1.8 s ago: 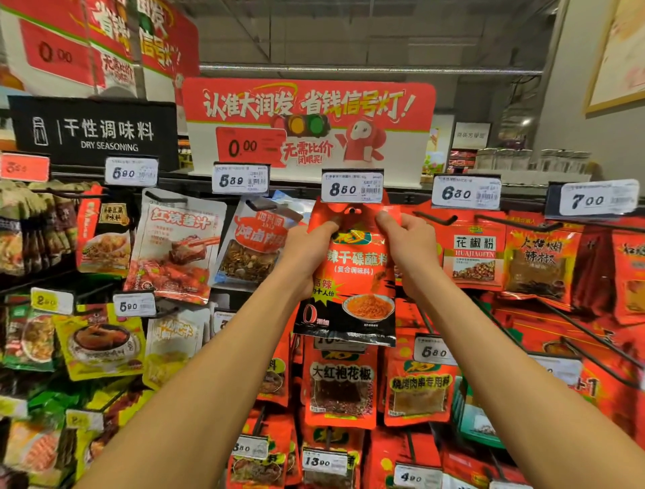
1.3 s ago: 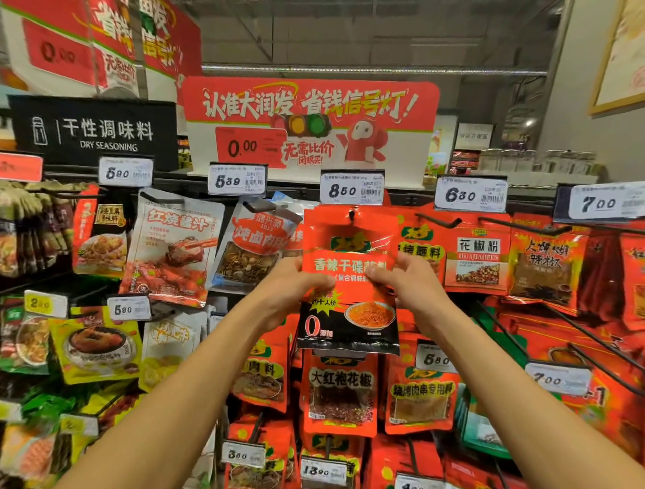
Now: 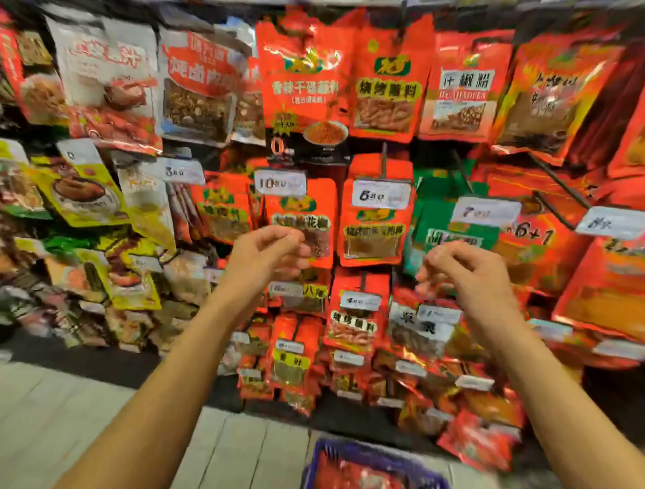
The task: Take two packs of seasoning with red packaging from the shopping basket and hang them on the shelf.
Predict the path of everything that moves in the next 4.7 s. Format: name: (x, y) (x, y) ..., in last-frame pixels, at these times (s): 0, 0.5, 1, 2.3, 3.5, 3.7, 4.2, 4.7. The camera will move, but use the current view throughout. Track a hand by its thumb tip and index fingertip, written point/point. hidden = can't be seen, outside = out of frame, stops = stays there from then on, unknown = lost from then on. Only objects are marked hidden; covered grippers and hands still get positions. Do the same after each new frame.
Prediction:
red and black chili dip packet: hidden hidden hidden outside (263, 209) (253, 174) (256, 156) (301, 124)
red and black chili dip packet: hidden hidden hidden outside (361, 178) (321, 128) (314, 112) hidden
left hand: (294, 241)/(301, 243) outside outside outside (223, 146)/(227, 152) (198, 100)/(207, 110) (200, 80)/(209, 91) (250, 38)/(259, 55)
right hand: (425, 259)/(423, 273) outside outside outside (351, 79)/(349, 106) (304, 36)/(301, 57) (313, 40)/(317, 55) (362, 22)/(355, 34)

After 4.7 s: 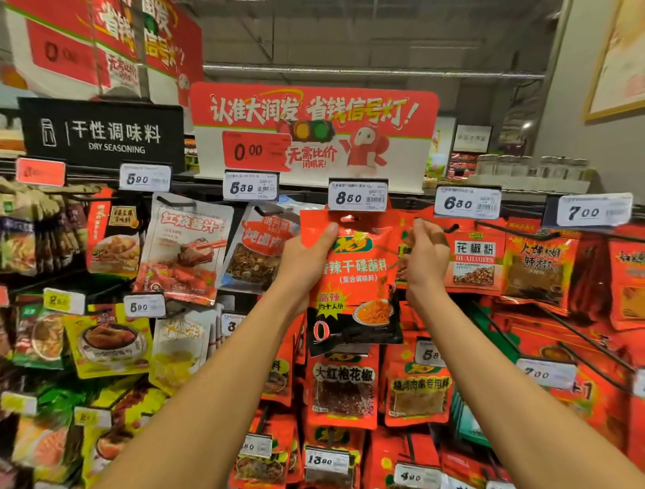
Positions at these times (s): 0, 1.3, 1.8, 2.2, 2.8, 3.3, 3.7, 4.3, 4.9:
red and black chili dip packet: (351, 279) (356, 263) (338, 275) stops
left hand: (336, 228)/(337, 237) (355, 266)/(351, 257) (317, 294)/(323, 298) outside outside outside outside outside outside
right hand: (415, 219)/(407, 224) (368, 252)/(375, 250) (449, 302)/(450, 310) outside outside outside outside outside outside

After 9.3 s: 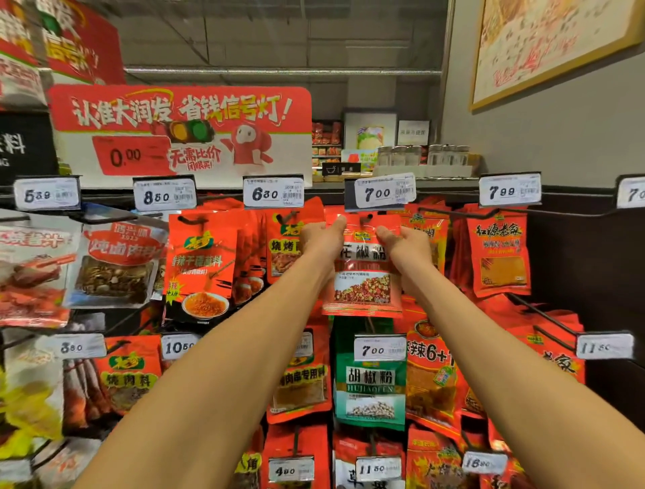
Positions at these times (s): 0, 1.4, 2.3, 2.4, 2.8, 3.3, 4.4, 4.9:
red Sichuan pepper powder packets: (363, 265) (350, 245) stops
left hand: (345, 218)/(342, 230) (179, 306)/(166, 291) (212, 384)/(221, 386) (256, 456)/(265, 462) outside outside outside outside
right hand: (376, 227)/(374, 236) (212, 288)/(227, 288) (335, 378)/(333, 392) (370, 456)/(370, 473) outside outside outside outside

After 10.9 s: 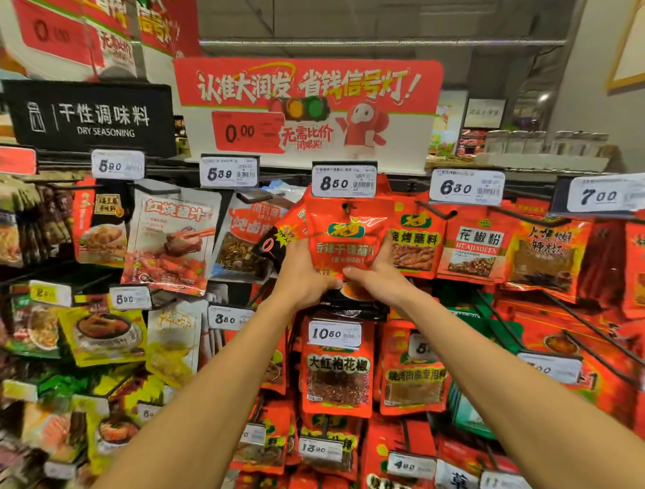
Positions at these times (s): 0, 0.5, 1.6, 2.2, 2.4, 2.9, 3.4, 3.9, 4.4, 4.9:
red and black chili dip packet: (345, 250) (351, 264) hidden hidden hidden hidden hidden hidden hidden (375, 304)
left hand: (342, 283)/(324, 250) (322, 276)/(304, 257) outside outside outside outside outside outside outside outside
right hand: (343, 270)/(391, 229) (409, 260)/(408, 257) outside outside outside outside outside outside outside (486, 485)/outside

